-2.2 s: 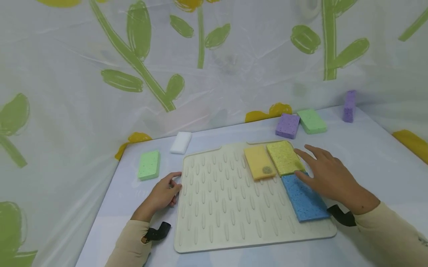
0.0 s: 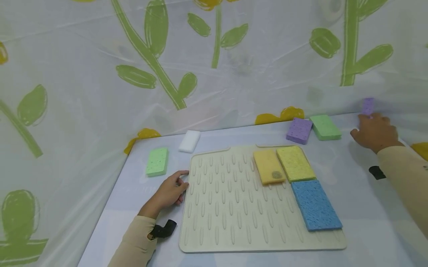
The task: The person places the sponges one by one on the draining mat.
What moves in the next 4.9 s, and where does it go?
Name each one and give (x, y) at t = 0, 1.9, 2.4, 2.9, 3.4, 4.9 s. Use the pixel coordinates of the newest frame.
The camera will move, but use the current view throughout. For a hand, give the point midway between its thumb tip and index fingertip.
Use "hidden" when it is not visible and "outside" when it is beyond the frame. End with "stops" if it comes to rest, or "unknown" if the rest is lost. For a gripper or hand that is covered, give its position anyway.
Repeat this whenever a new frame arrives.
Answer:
purple sponge: (368, 108) (360, 116) (356, 120) (345, 120) (327, 122) (296, 162)
right hand: (361, 125) (377, 117) (372, 121) (359, 121) (344, 125) (308, 161)

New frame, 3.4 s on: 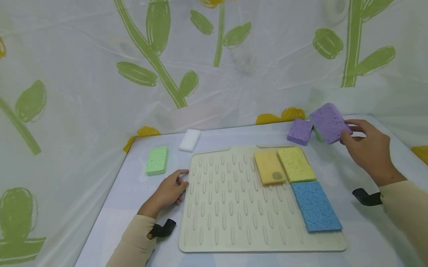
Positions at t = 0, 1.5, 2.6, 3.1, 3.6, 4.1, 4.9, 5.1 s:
purple sponge: (330, 123) (297, 162) (285, 190) (284, 200) (278, 205) (280, 208) (283, 209) (284, 209)
right hand: (346, 126) (309, 162) (290, 187) (285, 197) (281, 211) (284, 217) (287, 220) (288, 220)

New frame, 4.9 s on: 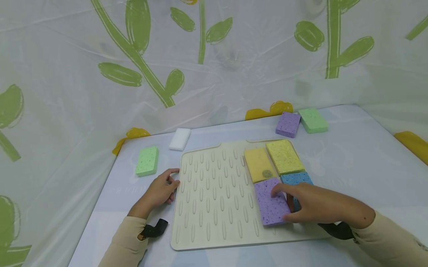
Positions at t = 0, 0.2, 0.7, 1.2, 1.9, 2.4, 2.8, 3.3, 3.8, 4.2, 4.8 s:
right hand: (275, 212) (276, 212) (276, 205) (278, 199) (280, 187) (291, 158) (301, 136) (309, 125) stops

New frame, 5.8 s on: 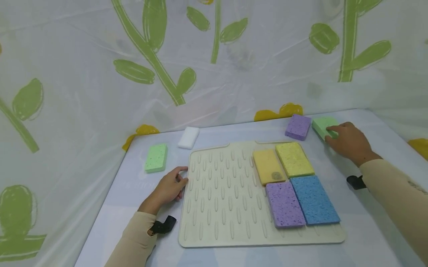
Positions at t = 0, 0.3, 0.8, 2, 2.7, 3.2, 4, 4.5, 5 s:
light green sponge: (326, 128) (326, 128) (310, 128) (258, 147) (244, 157) (241, 161) (241, 166) stops
right hand: (328, 134) (327, 134) (312, 133) (259, 155) (243, 164) (238, 170) (237, 177) (237, 177) (244, 161)

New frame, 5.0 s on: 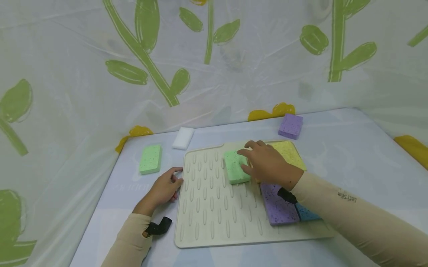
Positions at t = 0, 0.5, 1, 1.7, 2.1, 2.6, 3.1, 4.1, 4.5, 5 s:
right hand: (238, 161) (255, 149) (263, 142) (277, 133) (281, 131) (281, 129) (283, 131) (285, 134) stops

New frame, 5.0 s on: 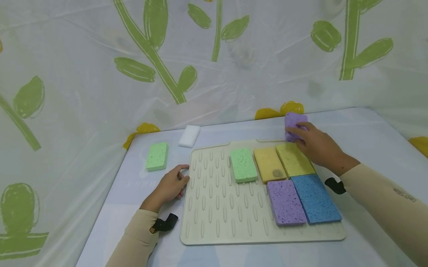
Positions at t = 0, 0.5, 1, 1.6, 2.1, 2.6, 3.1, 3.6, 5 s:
purple sponge: (296, 127) (286, 135) (271, 151) (262, 168) (253, 189) (253, 199) (252, 202) stops
right hand: (291, 136) (282, 147) (268, 166) (259, 183) (249, 208) (249, 217) (249, 218) (246, 215) (310, 146)

